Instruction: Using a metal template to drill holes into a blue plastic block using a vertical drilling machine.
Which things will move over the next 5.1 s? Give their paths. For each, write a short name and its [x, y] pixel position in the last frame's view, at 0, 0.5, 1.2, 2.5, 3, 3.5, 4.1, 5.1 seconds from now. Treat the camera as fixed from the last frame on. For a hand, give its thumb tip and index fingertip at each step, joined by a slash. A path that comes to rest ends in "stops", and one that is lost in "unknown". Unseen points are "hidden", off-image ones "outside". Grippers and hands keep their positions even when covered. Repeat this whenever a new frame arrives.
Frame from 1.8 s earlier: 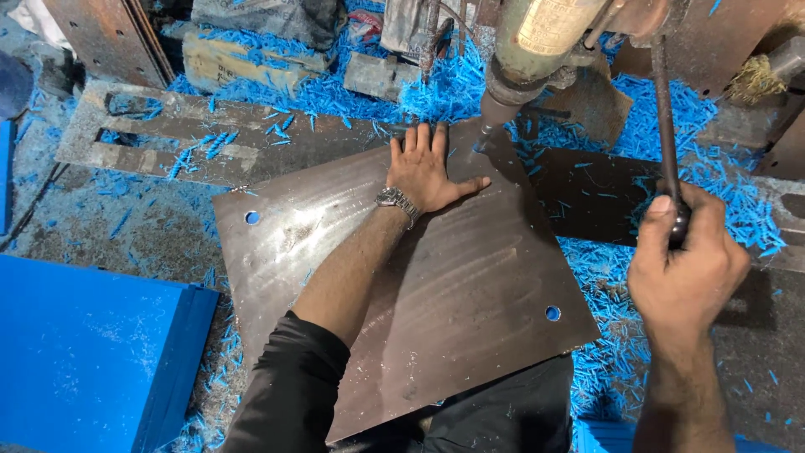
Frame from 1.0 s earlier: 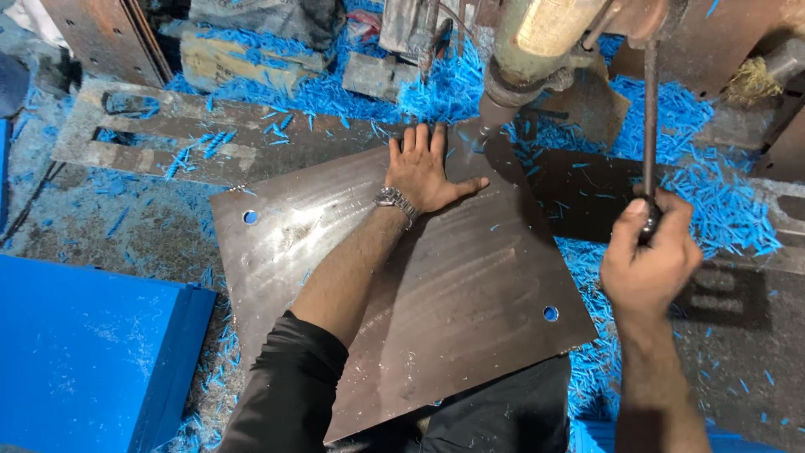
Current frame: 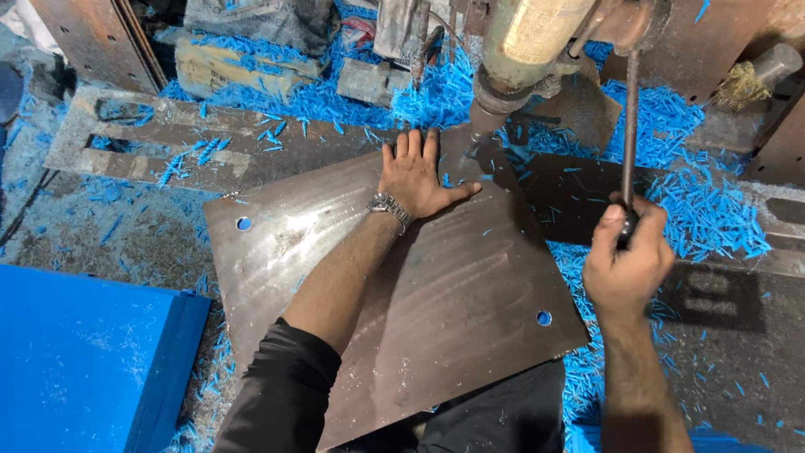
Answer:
drill press feed lever with black knob: [630, 141] [622, 139] [619, 131] [604, 115] [601, 115] [601, 113] [597, 104] [598, 87]
right hand: [615, 211]/[625, 200] [600, 206]/[609, 201] [594, 198]/[606, 197] [568, 176]/[585, 173] [566, 174]/[581, 170] [565, 163]/[578, 162] [560, 151]/[583, 150] [556, 129]/[586, 121]

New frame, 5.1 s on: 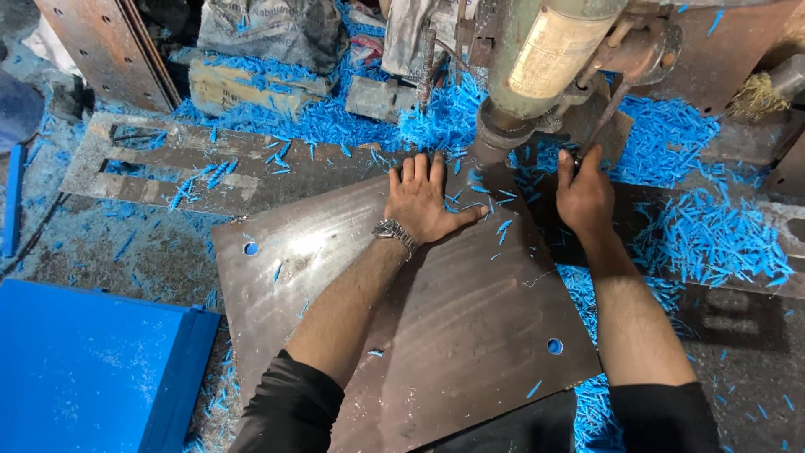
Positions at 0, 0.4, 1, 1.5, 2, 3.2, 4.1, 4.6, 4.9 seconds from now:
brown metal template plate with corner holes, on a plastic block: [402, 298] [400, 298] [402, 300] [401, 297] [402, 299] [402, 306] [410, 305] [405, 308] [402, 330]
drill press feed lever with black knob: [605, 116] [600, 113] [600, 107] [598, 97] [598, 93] [611, 88] [620, 145] [640, 164] [629, 180]
left hand: [483, 210]/[437, 152] [483, 210]/[437, 155] [483, 212]/[437, 154] [481, 208]/[435, 151] [480, 214]/[434, 153] [477, 221]/[437, 161] [489, 219]/[441, 160] [490, 229]/[443, 168] [500, 253]/[458, 189]
right hand: [563, 157]/[594, 148] [562, 139]/[596, 133] [563, 125]/[595, 110] [563, 120]/[597, 104] [570, 114]/[602, 92] [582, 68]/[586, 61] [577, 212]/[591, 218] outside/[804, 29] [712, 266]/[684, 268]

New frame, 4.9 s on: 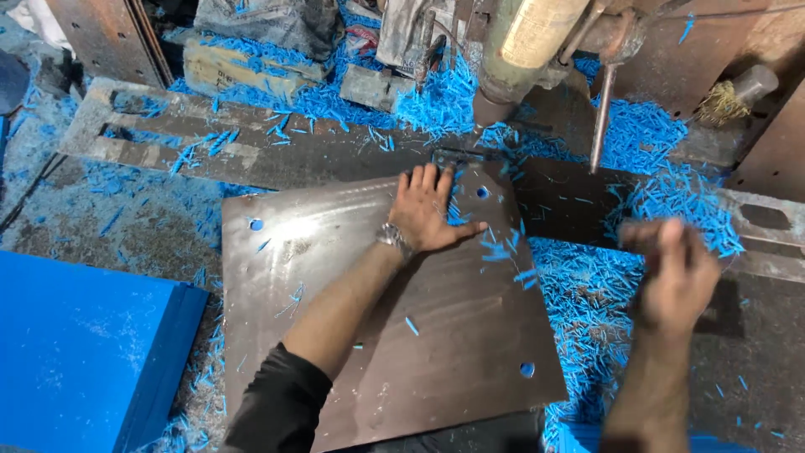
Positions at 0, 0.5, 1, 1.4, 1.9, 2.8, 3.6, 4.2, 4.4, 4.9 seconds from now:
brown metal template plate with corner holes, on a plastic block: [391, 297] [376, 301] [416, 302] [379, 289] [338, 279] [340, 281] [393, 301] [400, 283] stops
left hand: [485, 224]/[447, 163] [598, 381]/[600, 334] [391, 450]/[376, 395] [307, 413]/[279, 350] [205, 316]/[185, 309] [214, 285]/[202, 291] [281, 254]/[265, 250] [292, 232]/[281, 228] [294, 233]/[287, 229] [295, 235]/[277, 231]
right hand: [676, 227]/[653, 232] [667, 307]/[645, 313] [556, 349]/[572, 349] [500, 374]/[525, 380] [437, 400]/[446, 383] [458, 344]/[476, 310] [513, 445]/[515, 399] [518, 422]/[523, 375] [523, 419]/[526, 370] [509, 429]/[522, 387]

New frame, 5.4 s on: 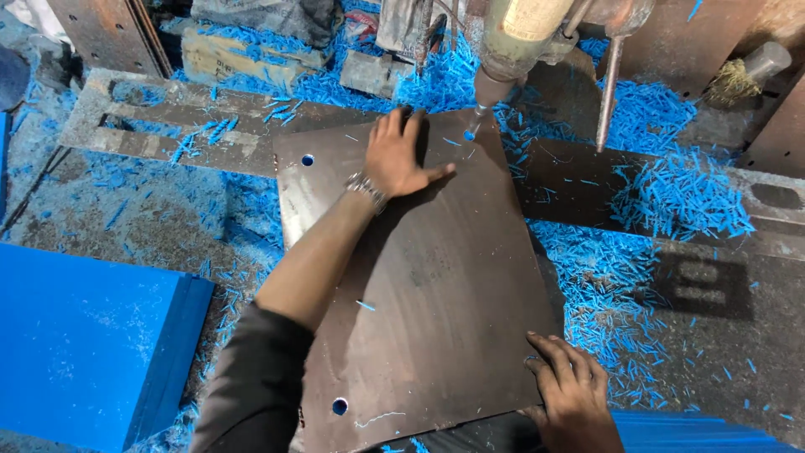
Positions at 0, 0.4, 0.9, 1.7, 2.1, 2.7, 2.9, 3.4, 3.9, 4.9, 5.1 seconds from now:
drill press feed lever with black knob: [609, 93] [609, 93] [609, 93] [691, 76] [689, 91] [666, 103] [661, 103] [649, 108] [648, 107] [637, 114] [631, 111]
left hand: [452, 168]/[418, 107] [467, 167]/[426, 111] stops

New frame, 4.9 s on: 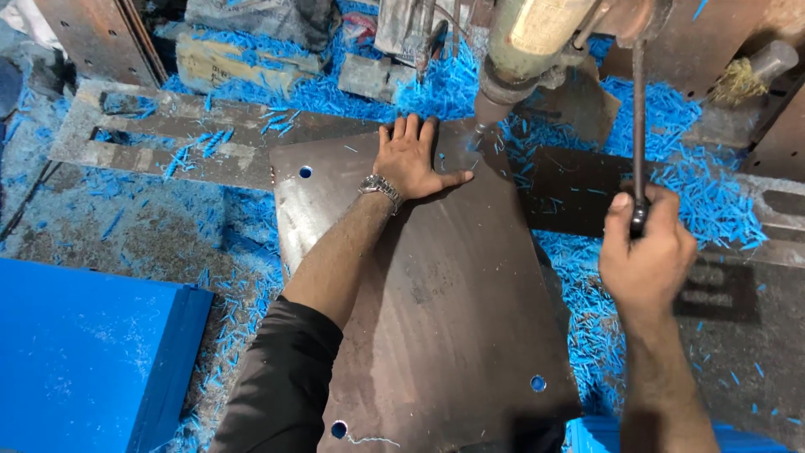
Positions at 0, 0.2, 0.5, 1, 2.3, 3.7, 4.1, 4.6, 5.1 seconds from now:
drill press feed lever with black knob: [639, 128] [633, 126] [631, 121] [629, 128] [606, 117] [601, 107] [599, 105] [599, 101] [593, 92]
right hand: [623, 201]/[640, 190] [621, 199]/[633, 194] [615, 198]/[629, 193] [608, 197]/[619, 198] [576, 182]/[590, 179] [561, 152]/[580, 151] [561, 143]/[579, 141] [558, 135]/[576, 133] [554, 121]/[571, 112]

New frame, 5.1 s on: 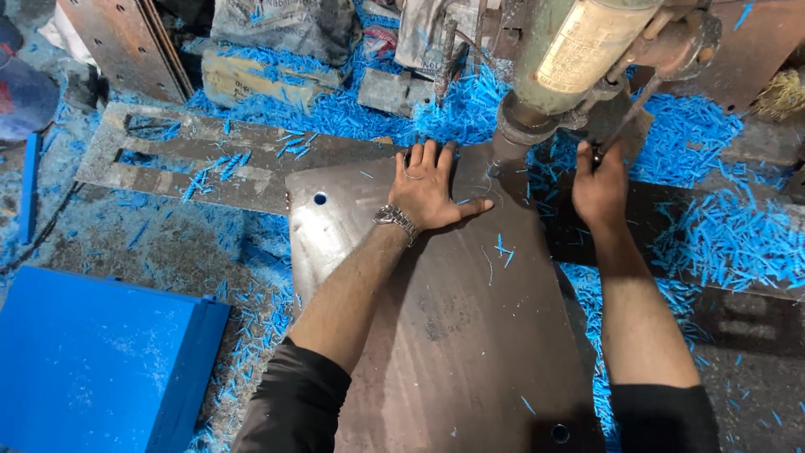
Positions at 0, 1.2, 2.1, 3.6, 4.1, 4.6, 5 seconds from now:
brown metal template plate with corner holes, on a plastic block: [429, 321] [424, 319] [422, 321] [418, 319] [416, 330] [414, 327] [412, 335]
drill press feed lever with black knob: [628, 116] [619, 101] [623, 98] [640, 76] [663, 166] [642, 151] [653, 122]
left hand: [490, 210]/[450, 148] [485, 211]/[446, 149] [486, 211]/[448, 151] [478, 211]/[442, 150] [480, 214]/[440, 149] [479, 218]/[439, 156] [476, 221]/[438, 165]
right hand: [583, 148]/[602, 138] [589, 116]/[625, 100] [633, 88]/[604, 72] outside [635, 276]/[632, 260] [794, 151]/[769, 143] [612, 362]/[600, 366]

